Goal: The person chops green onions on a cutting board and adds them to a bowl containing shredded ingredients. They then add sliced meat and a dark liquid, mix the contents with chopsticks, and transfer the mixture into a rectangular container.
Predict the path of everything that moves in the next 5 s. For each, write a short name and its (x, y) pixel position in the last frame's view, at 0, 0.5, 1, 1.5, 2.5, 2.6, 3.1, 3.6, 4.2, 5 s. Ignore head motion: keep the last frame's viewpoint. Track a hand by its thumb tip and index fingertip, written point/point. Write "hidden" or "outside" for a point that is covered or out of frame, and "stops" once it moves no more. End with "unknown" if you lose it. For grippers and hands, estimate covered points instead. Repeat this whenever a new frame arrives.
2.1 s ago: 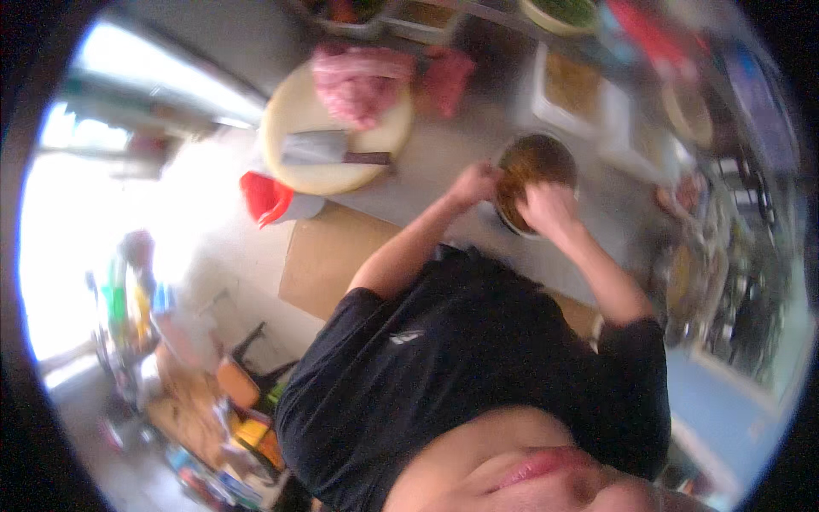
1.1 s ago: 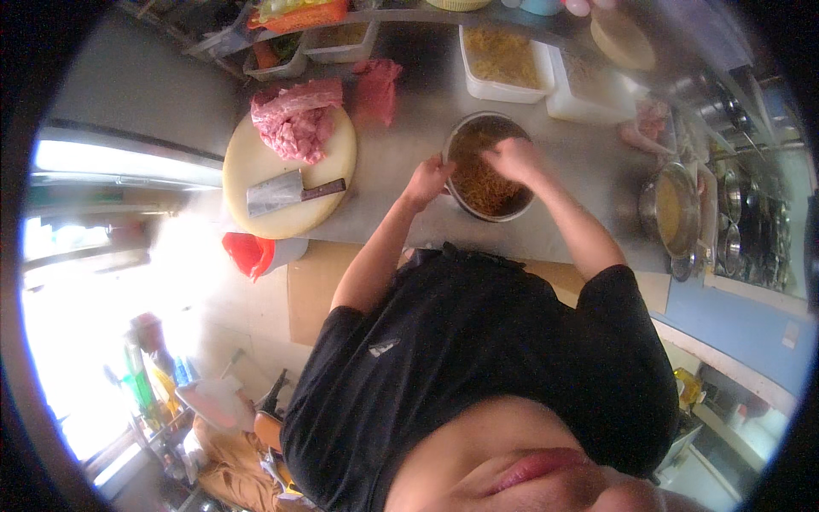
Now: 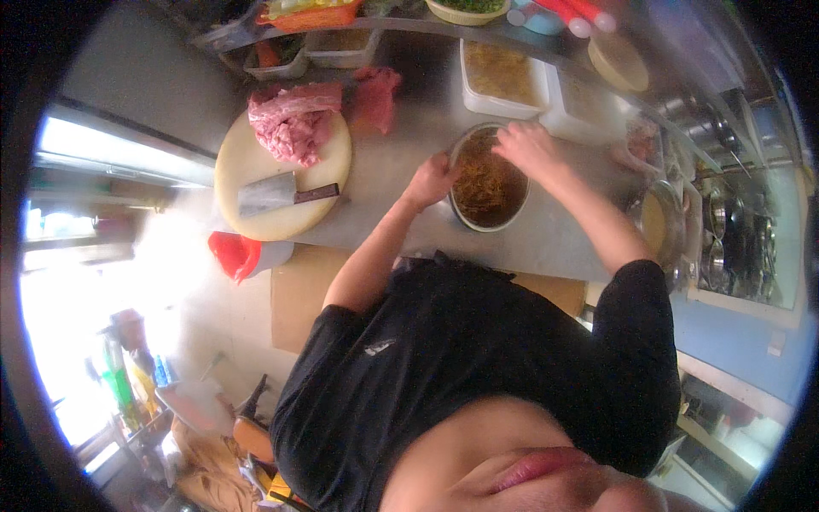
steel mixing bowl: (489, 177) (480, 167) (484, 170) (482, 174) (474, 180) (472, 169) (483, 172) (485, 174) (473, 173) (476, 174)
metal tongs: (502, 187) (503, 173) (488, 197) (504, 151) hidden hidden (492, 170) (477, 196) (493, 199) (512, 212)
left hand: (457, 166)/(452, 169) (447, 171)/(448, 169) (449, 175)/(451, 168) (447, 174)/(447, 175) (431, 170)/(429, 174) (432, 165)/(434, 169) (447, 174)/(446, 170) (450, 186)/(447, 170) (439, 181)/(441, 180) (427, 205)/(434, 200)
right hand: (497, 149)/(512, 140) (506, 168)/(518, 189) (486, 193)/(495, 210) (511, 154)/(526, 173) (506, 162)/(512, 162) (512, 182)/(521, 190) (509, 165)/(526, 178) (483, 191)/(490, 212) (490, 204)/(508, 204) (513, 218)/(528, 194)

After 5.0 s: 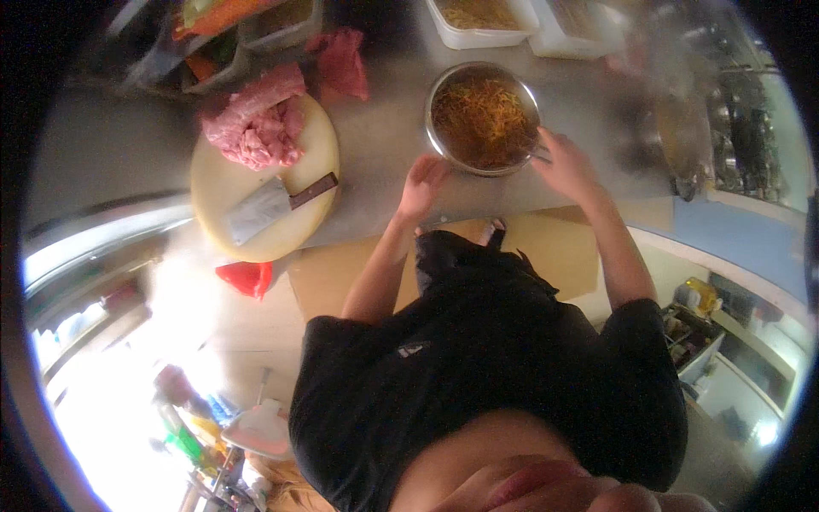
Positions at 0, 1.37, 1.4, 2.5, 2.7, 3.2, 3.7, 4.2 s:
white rectangular takeout container: hidden (707, 401) (707, 401) (691, 399) (684, 400) (690, 399) (690, 400) hidden
left hand: (437, 164)/(441, 155) (687, 285)/(684, 282) (687, 283)/(684, 282) (712, 268)/(709, 266) (690, 288)/(686, 287) (704, 278)/(700, 277) (700, 289)/(699, 293) (689, 292)/(686, 293)
right hand: (536, 157)/(544, 127) (642, 363)/(639, 361) (645, 358)/(642, 356) (677, 403)/(676, 404) (672, 407)/(670, 408) (678, 408)/(676, 409) (677, 406)/(677, 407) (670, 410)/(671, 411)

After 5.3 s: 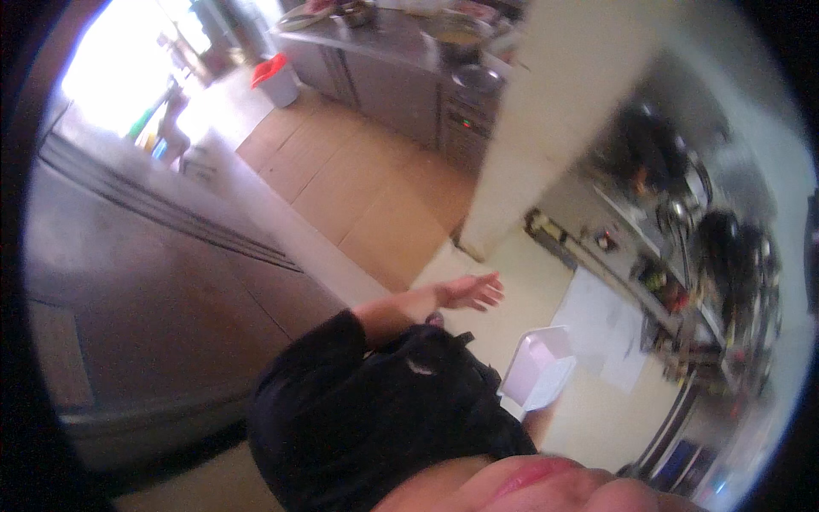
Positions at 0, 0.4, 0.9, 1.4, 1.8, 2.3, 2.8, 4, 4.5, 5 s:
steel mixing bowl: (357, 13) (357, 13) (357, 13) (357, 13) (358, 16) outside outside outside stops
metal tongs: hidden hidden hidden (358, 18) (358, 18) (358, 18) hidden (359, 6) (365, 2) (350, 7)
white rectangular takeout container: (537, 367) (429, 179) (355, 75) (359, 46) (357, 33) (356, 33) outside stops
shredded food mixture: hidden (354, 11) (354, 11) (354, 11) (354, 11) outside outside outside stops
left hand: (494, 275)/(501, 291) (359, 174)/(387, 173) (278, 158)/(285, 157) (324, 38)/(326, 44) (349, 35)/(348, 40) (325, 19)/(325, 20) (315, 16)/(318, 17) (332, 10)/(334, 12) stops
right hand: (552, 376)/(549, 362) (417, 203)/(416, 205) (382, 84)/(380, 90) (378, 56)/(378, 61) (362, 46)/(366, 50) (351, 47)/(354, 47) (324, 12)/(333, 7) outside outside outside

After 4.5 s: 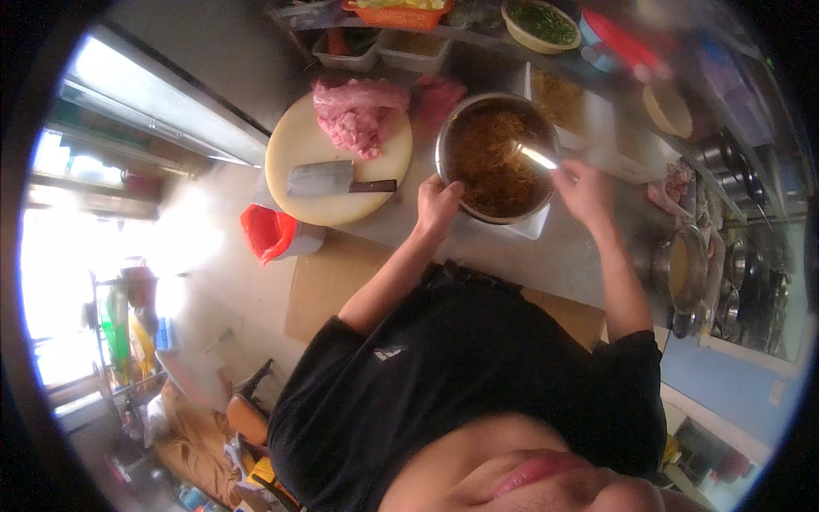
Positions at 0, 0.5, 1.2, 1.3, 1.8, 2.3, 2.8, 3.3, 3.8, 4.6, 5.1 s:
steel mixing bowl: (498, 157) (504, 154) (520, 155) (525, 154) (527, 141) (541, 146) (541, 144) (539, 146) stops
metal tongs: (537, 157) (522, 188) (534, 183) (534, 187) (534, 205) (537, 180) (543, 212) (523, 210) (558, 198) (532, 224) (544, 218)
shredded food mixture: (496, 161) (504, 162) (516, 160) (519, 158) (519, 159) (525, 170) (528, 171) (526, 177) (524, 185) stops
left hand: (458, 183)/(462, 182) (460, 174)/(460, 174) (475, 167)/(477, 154) (478, 167)/(482, 153) (478, 154)/(479, 139) (489, 158)/(489, 142) (487, 160)/(489, 144) (485, 160)/(486, 148) (483, 164)/(482, 136) stops
right hand: (556, 167)/(561, 165) (533, 201)/(536, 182) (538, 187)/(547, 182) (534, 184)/(541, 179) (551, 219)/(557, 216) (544, 182)/(547, 180) (555, 224)/(561, 217) (532, 222)/(539, 217) (562, 208)/(569, 206) (538, 232)/(541, 225) (557, 228)/(564, 227)

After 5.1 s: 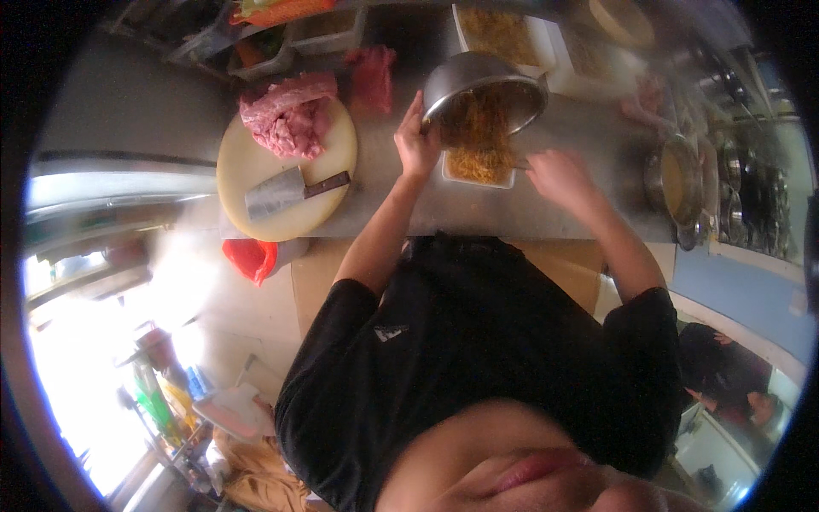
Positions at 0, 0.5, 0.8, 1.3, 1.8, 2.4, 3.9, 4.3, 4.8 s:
metal tongs: (514, 163) (509, 157) (504, 162) (503, 180) (496, 126) (505, 172) (519, 179) (497, 142) (508, 161)
shredded food mixture: (480, 141) (479, 143) (480, 143) (480, 148) (480, 163) (479, 152) (480, 153) (482, 165) (484, 160)
left hand: (428, 121)/(422, 93) (430, 118)/(423, 95) (430, 120)/(422, 93) (425, 119)/(417, 90) (439, 126)/(432, 103) (432, 123)/(426, 92) (428, 124)/(419, 96) (445, 127)/(434, 102) (443, 127)/(433, 98)
right hand: (530, 173)/(538, 169) (520, 166)/(526, 168) (518, 172)/(528, 175) (513, 186)/(521, 185) (499, 128)/(505, 137) (514, 182)/(518, 168) (529, 183)/(530, 174) (499, 143)/(511, 150) (518, 173)/(521, 158)

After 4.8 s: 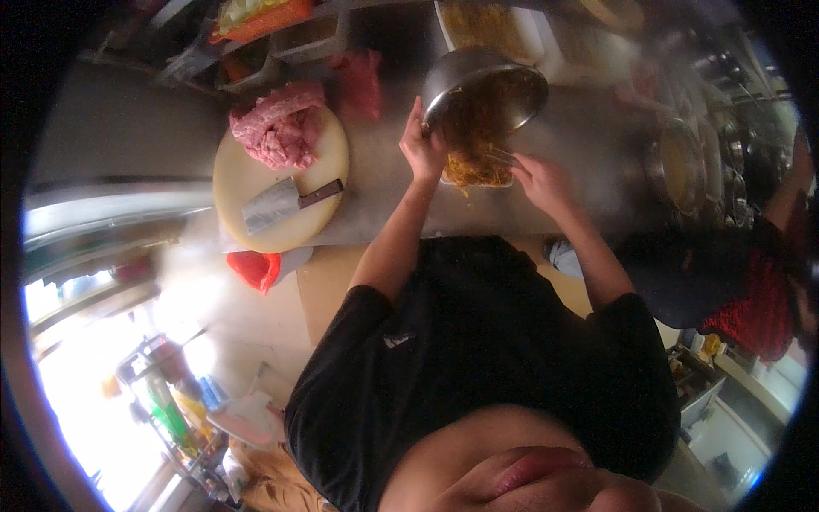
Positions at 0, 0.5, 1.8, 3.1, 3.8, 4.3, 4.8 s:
steel mixing bowl: (485, 93) (476, 87) (473, 87) (473, 91) (489, 98) (477, 96) (460, 100)
metal tongs: (502, 157) (501, 166) (491, 191) (520, 74) (494, 64) (471, 76) (482, 107)
left hand: (432, 128)/(420, 98) (427, 125)/(413, 98) (423, 121)/(408, 95) (424, 117)/(413, 94) (445, 116)/(441, 105) (436, 112)/(433, 107) (417, 131)/(420, 125)
right hand: (513, 169)/(515, 153) (502, 171)/(503, 154) (508, 198)/(510, 187) (527, 95)/(530, 76) (501, 78)/(498, 60) (495, 85)/(487, 68) (494, 104)/(491, 95)

